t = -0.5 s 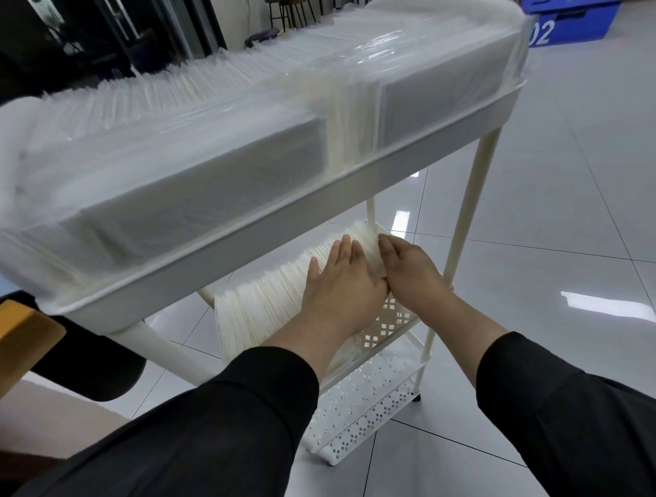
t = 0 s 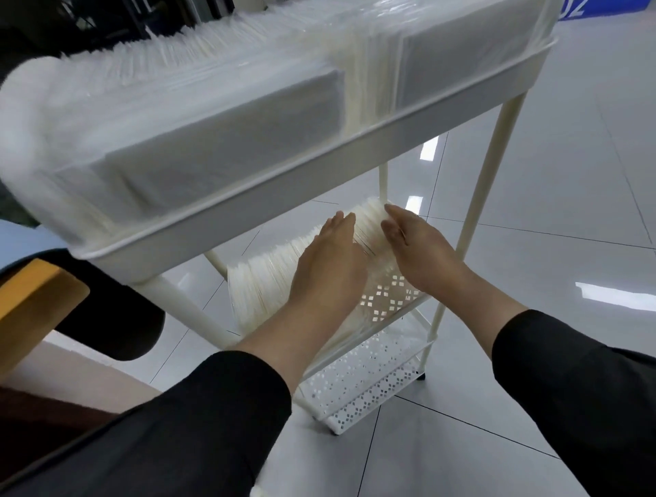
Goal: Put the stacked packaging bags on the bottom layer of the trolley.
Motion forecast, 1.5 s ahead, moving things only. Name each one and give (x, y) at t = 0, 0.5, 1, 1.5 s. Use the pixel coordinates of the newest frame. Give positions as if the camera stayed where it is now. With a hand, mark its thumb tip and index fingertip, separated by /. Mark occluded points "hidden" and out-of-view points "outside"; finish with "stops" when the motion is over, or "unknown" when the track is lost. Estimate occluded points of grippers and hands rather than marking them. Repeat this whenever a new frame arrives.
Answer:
left hand: (344, 242)/(347, 209) (348, 273)/(352, 236) (376, 266)/(353, 228) (361, 257)/(335, 230)
right hand: (386, 222)/(387, 207) (392, 233)/(391, 225) (386, 236)/(400, 207) (382, 234)/(396, 207)

